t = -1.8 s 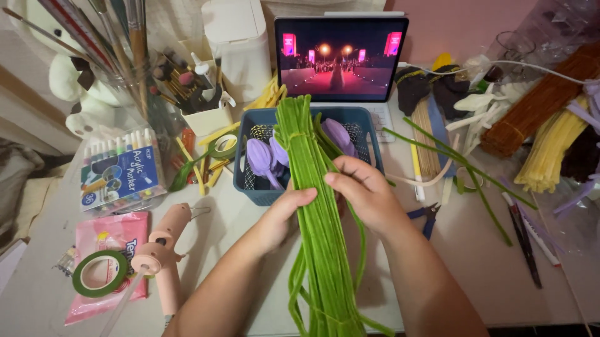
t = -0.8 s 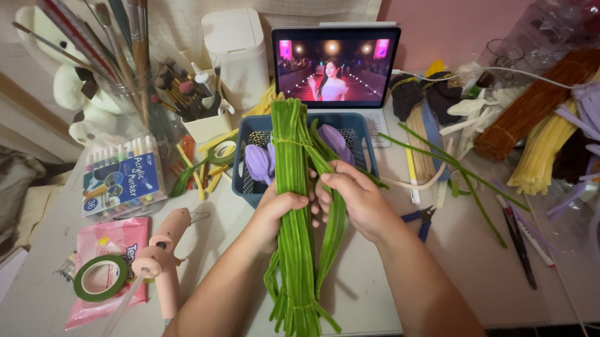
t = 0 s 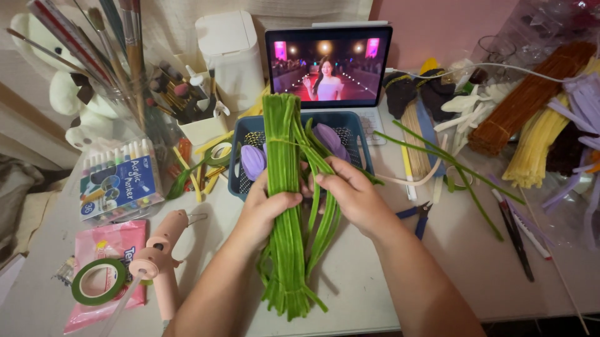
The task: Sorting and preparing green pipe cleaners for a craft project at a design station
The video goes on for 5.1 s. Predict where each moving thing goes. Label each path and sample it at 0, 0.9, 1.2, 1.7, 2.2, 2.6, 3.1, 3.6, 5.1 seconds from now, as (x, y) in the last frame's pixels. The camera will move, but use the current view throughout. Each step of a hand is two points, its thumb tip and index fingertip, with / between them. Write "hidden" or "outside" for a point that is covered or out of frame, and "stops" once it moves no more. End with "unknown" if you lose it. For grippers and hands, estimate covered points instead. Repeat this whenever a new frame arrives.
large tied bundle of green pipe cleaners: (285, 201) (292, 208) (289, 211) (285, 212) (289, 213) stops
left hand: (301, 196)/(302, 168) (295, 195)/(297, 169) (323, 200)/(311, 166) (301, 195)/(293, 169) (306, 197)/(296, 167) (307, 196)/(297, 168) (306, 197)/(296, 170) (304, 193)/(295, 168) (309, 199)/(302, 173)
right hand: (317, 176)/(310, 171) (313, 183)/(308, 179) (313, 185)/(308, 182) (315, 178)/(308, 169) (302, 185)/(301, 180) (312, 179)/(308, 170) (304, 180)/(301, 173) (315, 179)/(315, 168) (314, 183)/(307, 170)

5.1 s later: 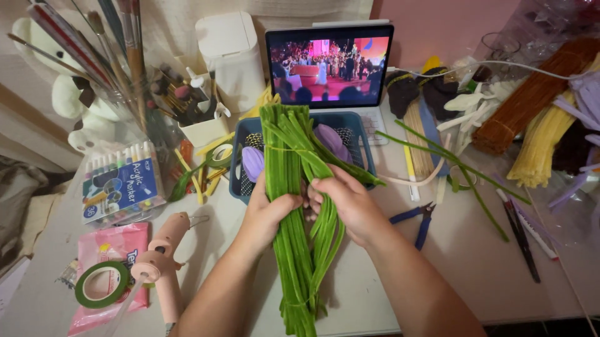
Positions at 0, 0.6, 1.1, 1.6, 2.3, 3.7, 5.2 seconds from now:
left hand: (310, 200)/(303, 173) (316, 210)/(307, 173) (307, 202)/(297, 169) (318, 202)/(303, 168) (312, 202)/(300, 173) (321, 204)/(307, 175) (306, 201)/(296, 175)
right hand: (315, 183)/(308, 170) (307, 185)/(307, 185) (310, 185)/(309, 175) (312, 185)/(311, 168) (309, 182)/(310, 178) (307, 187)/(307, 183) (313, 184)/(304, 186)

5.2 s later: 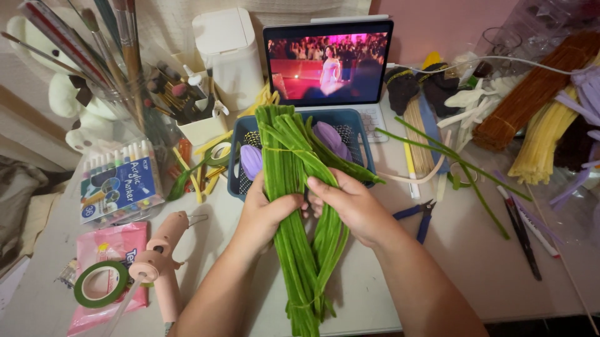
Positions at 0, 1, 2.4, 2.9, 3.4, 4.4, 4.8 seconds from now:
large tied bundle of green pipe cleaners: (290, 217) (307, 216) (215, 197) (308, 220) (327, 216) (216, 199) (233, 198)
small loose bunch of green pipe cleaners: (333, 217) (311, 221) (321, 184) (349, 179) (386, 188) (339, 260) (286, 327)
left hand: (304, 200)/(294, 174) (329, 204)/(318, 168) (203, 160)/(193, 153) (339, 230)/(321, 186) (345, 256)/(346, 209) (217, 230)/(238, 190) (242, 222)/(253, 177)
right hand: (311, 182)/(302, 185) (323, 185)/(324, 184) (331, 165)/(328, 177) (379, 142)/(366, 156) (432, 135)/(424, 149) (331, 253)/(327, 238) (305, 260)/(301, 234)

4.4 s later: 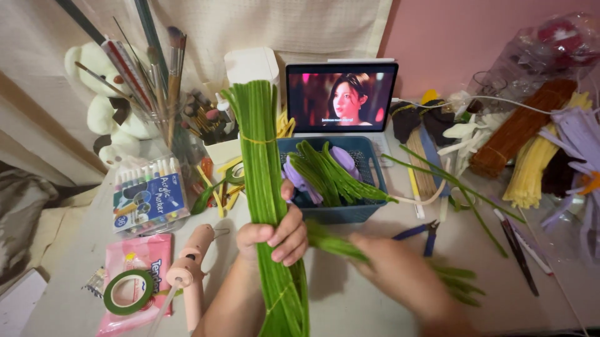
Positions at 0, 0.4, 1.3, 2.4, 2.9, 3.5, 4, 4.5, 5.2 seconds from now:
large tied bundle of green pipe cleaners: (268, 206) (271, 211) (274, 212) (322, 228) (330, 221) (509, 284) (519, 268) (523, 203) (508, 194)
small loose bunch of green pipe cleaners: (375, 257) (347, 279) stops
left hand: (269, 232)/(285, 199) (286, 227)/(294, 189) (290, 199)/(283, 171) (349, 252)/(351, 221) (360, 260)/(356, 205) (373, 272)/(387, 268) (380, 269)/(384, 265) (384, 268)/(392, 262) (357, 235)/(339, 254)
right hand: (350, 263)/(346, 249) (334, 264)/(327, 243) outside (340, 315)/(311, 285) (321, 304)/(325, 290) (413, 267)/(424, 270) (416, 280)/(423, 281) (412, 282)/(414, 284) (406, 269)/(405, 281)

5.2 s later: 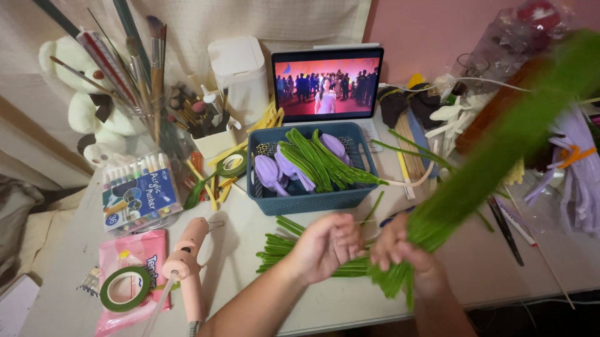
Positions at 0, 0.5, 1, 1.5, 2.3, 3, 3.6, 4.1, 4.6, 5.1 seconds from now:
large tied bundle of green pipe cleaners: (487, 164) (489, 251) (382, 166) (341, 186) (442, 137) (455, 158) stops
single green pipe cleaner: (369, 213) (369, 213) (369, 213) (369, 213) (369, 213) (364, 230) (397, 210) (421, 224) (438, 236) (390, 257)
left hand: (349, 216)/(333, 236) (356, 228)/(357, 239) (336, 216)/(352, 216) (376, 248)/(377, 221) (352, 278)/(340, 231) (347, 243)/(336, 247) (340, 219)/(340, 231) (314, 195)/(310, 191) (369, 276)/(408, 268) (331, 204)/(351, 207)
right hand: (397, 245)/(396, 257) (392, 226)/(405, 226) (373, 243)/(377, 229) (376, 254)/(378, 239) (442, 176)/(456, 165) (374, 236)/(362, 227) (468, 214)/(472, 203) (420, 199)/(414, 198) (445, 236)/(436, 226) (414, 231)/(404, 228)

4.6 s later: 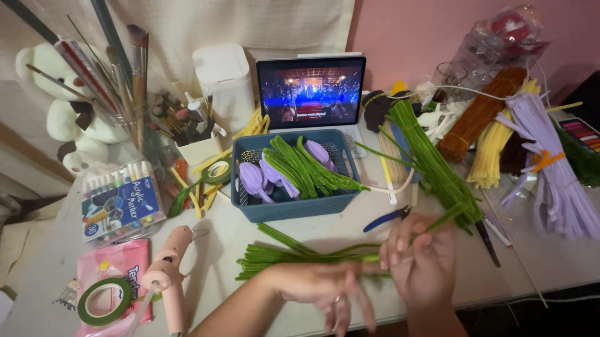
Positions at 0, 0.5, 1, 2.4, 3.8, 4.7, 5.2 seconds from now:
single green pipe cleaner: (408, 242) (369, 256) (356, 260) (331, 266) (374, 209) (331, 230) (331, 230)
left hand: (352, 282)/(391, 272) (316, 210)/(335, 213) (333, 220)/(337, 210) (338, 227)/(345, 228) (350, 258)/(341, 236) (342, 278)/(331, 265) (350, 270)/(338, 266)
right hand: (423, 240)/(414, 231) (396, 235)/(387, 233) (360, 246)/(355, 225) (343, 237)/(330, 220) (403, 228)/(396, 223) (364, 258)/(367, 253) (366, 256)/(368, 254)

